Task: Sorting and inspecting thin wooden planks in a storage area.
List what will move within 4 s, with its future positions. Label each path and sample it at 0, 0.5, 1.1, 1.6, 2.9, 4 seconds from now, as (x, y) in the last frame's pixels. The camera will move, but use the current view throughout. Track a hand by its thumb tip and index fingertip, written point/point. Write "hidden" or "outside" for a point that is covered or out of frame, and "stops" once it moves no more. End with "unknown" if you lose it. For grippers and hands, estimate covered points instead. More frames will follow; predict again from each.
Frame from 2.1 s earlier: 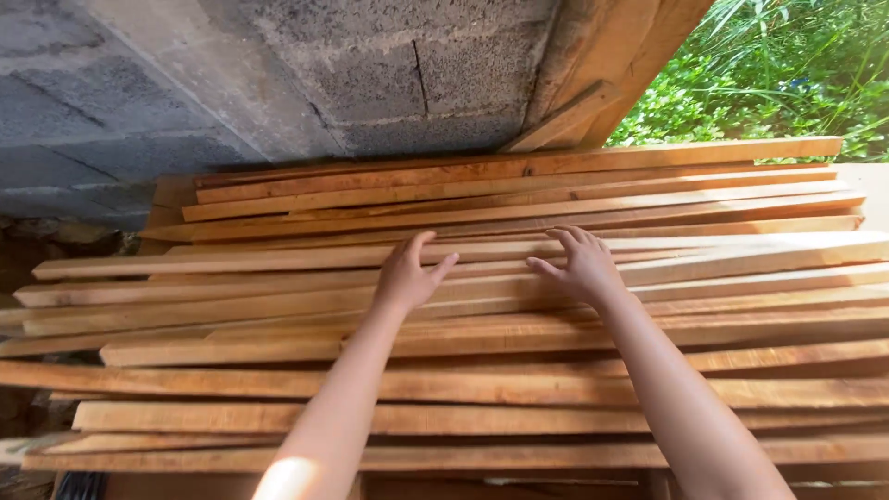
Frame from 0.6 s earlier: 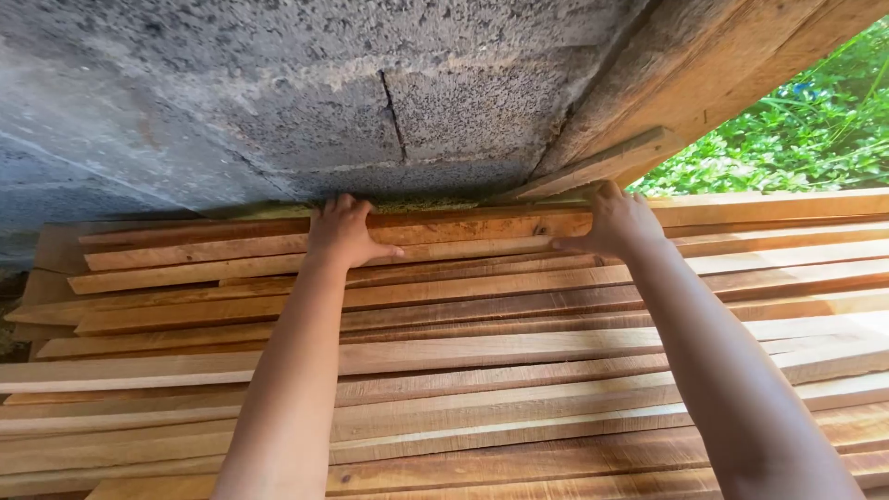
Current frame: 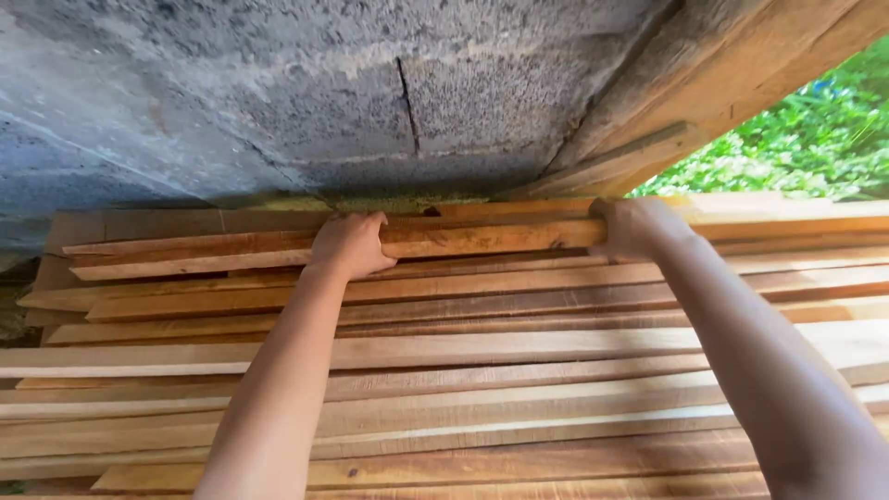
long pale wooden plank: hidden (522, 267) (415, 248) (355, 273) outside outside
bunch of reddish knotted planks: (493, 239) (556, 477) stops
left hand: (390, 263)/(380, 227) (428, 409)/(396, 325) (407, 252)/(391, 235) (400, 274)/(385, 253) outside/(440, 488) outside
right hand: (589, 258)/(599, 217) (695, 390)/(687, 332) (620, 258)/(635, 229) (622, 276)/(654, 226) outside/(742, 486) outside

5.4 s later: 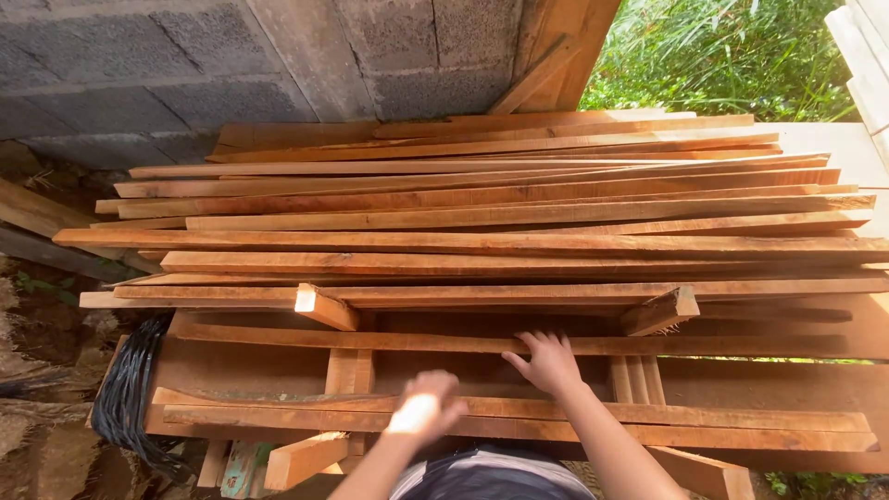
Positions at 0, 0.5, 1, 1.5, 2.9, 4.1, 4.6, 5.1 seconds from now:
long pale wooden plank: (511, 344) (516, 376) (517, 379) (513, 370) (519, 345) (523, 424) stops
wavy plank with bark edge: (507, 407) (507, 407) (507, 407) (507, 407) (500, 342) stops
brown wooden plank: (514, 429) (514, 429) (514, 429) (514, 429) (507, 361) (505, 362) (495, 365) (496, 399)
left hand: (460, 407)/(451, 403) (459, 429)/(464, 403) (460, 429)/(465, 404) (461, 432)/(466, 405) (463, 377)/(460, 351) (447, 411)/(439, 408) (443, 380)/(435, 353) (456, 419)/(439, 386)
right hand: (505, 354)/(522, 337) (514, 392)/(521, 369) (487, 388)/(507, 373) (490, 366)/(500, 351) (489, 343)/(503, 338) (505, 414)/(509, 408) (523, 378)/(533, 361) (512, 404)/(529, 396)

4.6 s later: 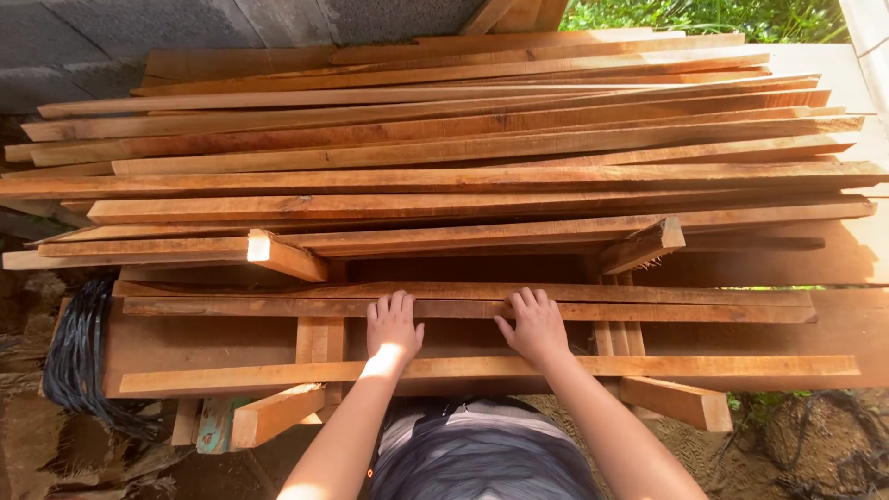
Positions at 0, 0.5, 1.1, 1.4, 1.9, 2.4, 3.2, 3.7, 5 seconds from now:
wavy plank with bark edge: (469, 290) (469, 290) (469, 290) (469, 290) (469, 290) (469, 290) (469, 290) (480, 288) (473, 324)
brown wooden plank: (472, 310) (475, 342) (477, 341) (480, 342) (479, 343) (481, 339) (485, 343) (476, 341) (476, 341)
left hand: (421, 328)/(411, 301) (435, 364)/(417, 334) (439, 365)/(435, 338) (439, 365)/(435, 336) (437, 365)/(429, 333) (438, 368)/(427, 327) (439, 364)/(433, 336) (438, 367)/(424, 311) (440, 368)/(419, 315)
right hand: (501, 321)/(511, 303) (491, 347)/(507, 338) (486, 354)/(506, 339) (478, 357)/(499, 337) (478, 351)/(494, 338) (469, 347)/(486, 326) (464, 349)/(481, 342) (468, 294)/(487, 280) (472, 329)/(493, 321)

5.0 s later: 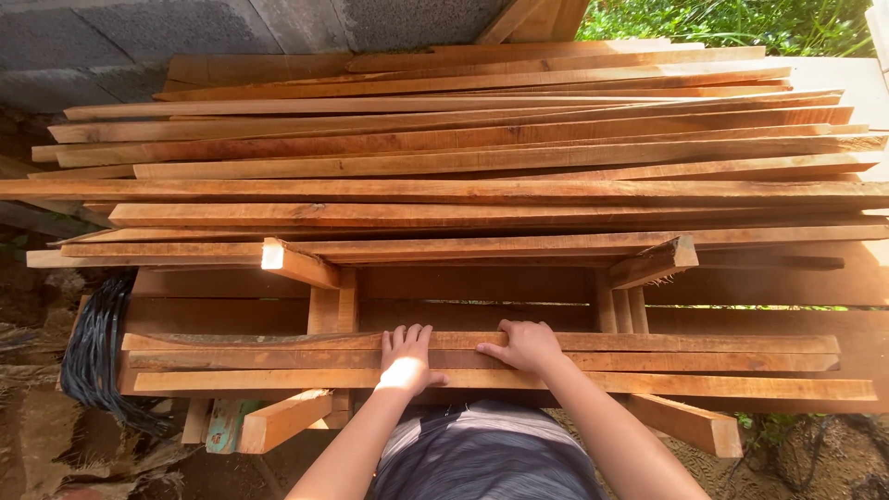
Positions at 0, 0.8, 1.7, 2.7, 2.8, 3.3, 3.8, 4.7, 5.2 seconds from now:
light orange wooden plank: (482, 215) (482, 215) (482, 215) (482, 215) (482, 215) (482, 215) (491, 211) (480, 325) (491, 302)
left hand: (447, 382)/(428, 328) (445, 384)/(426, 323) (446, 383)/(424, 322) (451, 286)/(453, 277) (446, 229)/(446, 217) (424, 210)/(415, 189) (447, 231)/(428, 206) (421, 348)/(415, 319) (443, 338)/(433, 313)
right hand: (481, 345)/(503, 337) (490, 338)/(499, 326) (481, 346)/(490, 326) (502, 278)/(506, 272) (517, 231)/(523, 222) (539, 214)/(554, 184) (524, 230)/(539, 200) (532, 341)/(543, 313) (481, 321)/(493, 290)

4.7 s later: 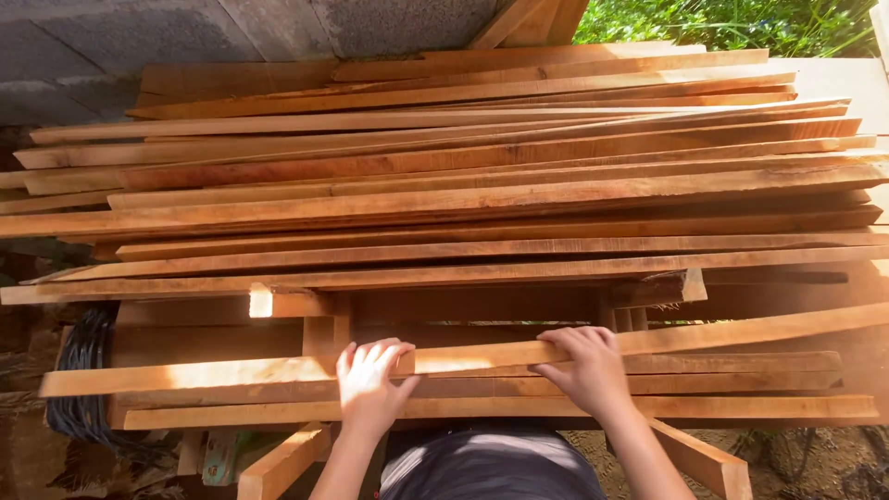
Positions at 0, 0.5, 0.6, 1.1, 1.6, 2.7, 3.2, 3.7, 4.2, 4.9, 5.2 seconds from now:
long pale wooden plank: (500, 407) (500, 407) (500, 407) (500, 407) (500, 407) (500, 407) (500, 407) (500, 407) (500, 407) (500, 404) (498, 366)
wavy plank with bark edge: (483, 367) (483, 367) (483, 367) (483, 367) (483, 367) (483, 367) (483, 367) (483, 367) (483, 367) (479, 363) (476, 329)
brown wooden plank: (483, 387) (483, 387) (483, 387) (483, 387) (483, 387) (483, 387) (483, 387) (483, 387) (483, 387) (484, 384) (481, 346)
light orange wooden plank: (479, 357) (489, 325) (493, 325) (502, 348) (504, 349) (503, 336) (502, 346) (499, 352) (499, 344) (489, 327) (489, 332)
left hand: (418, 378)/(410, 348) (440, 361)/(429, 334) (459, 403)/(447, 364) (443, 414)/(441, 374) (445, 417)/(439, 371) (444, 417)/(440, 372) (445, 419)/(441, 373) (445, 418)/(440, 372) (445, 415)/(440, 369) (449, 413)/(440, 368) (448, 375)/(437, 336)
right hand: (532, 365)/(542, 335) (478, 341)/(490, 308) (469, 344)/(482, 310) (475, 360)/(486, 334) (474, 358)/(487, 335) (476, 339)/(492, 324) (476, 354)/(494, 334) (475, 361)/(493, 345) (470, 363)/(492, 331) (473, 337)/(488, 310) (485, 345)/(494, 319)

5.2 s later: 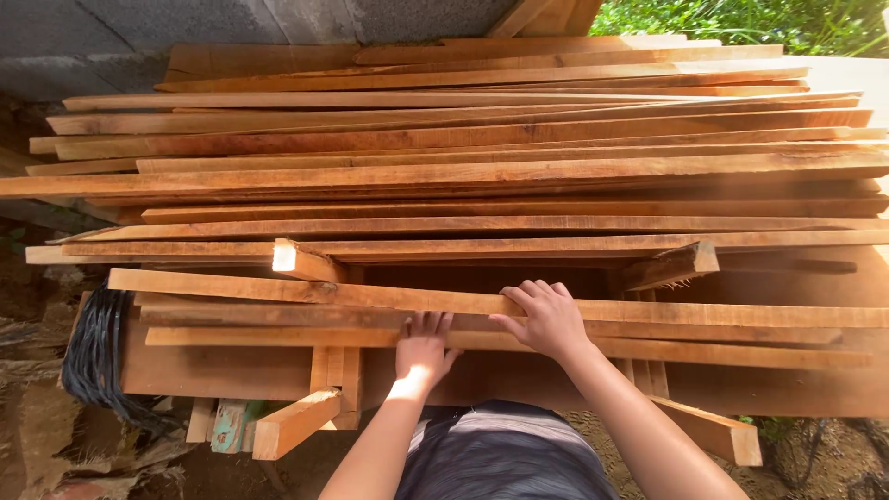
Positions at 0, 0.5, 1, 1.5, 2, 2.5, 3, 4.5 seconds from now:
long pale wooden plank: (506, 343) (512, 333) (512, 333) (515, 337) (514, 361) (516, 358) (514, 361) (500, 363)
light orange wooden plank: (500, 304) (505, 365) (513, 378) stops
left hand: (456, 353)/(447, 314) (468, 400)/(455, 407) (432, 386)/(428, 362) (422, 351)/(423, 329) (413, 357)/(417, 353) (447, 380)/(423, 342) (447, 388)/(428, 341) (436, 379)/(435, 355)
right hand: (495, 317)/(505, 293) (522, 376)/(516, 354) (521, 387)/(532, 359) (546, 345)/(548, 332) (552, 356)/(554, 355) (530, 363)/(545, 346) (522, 374)/(532, 340) (523, 378)/(526, 354)

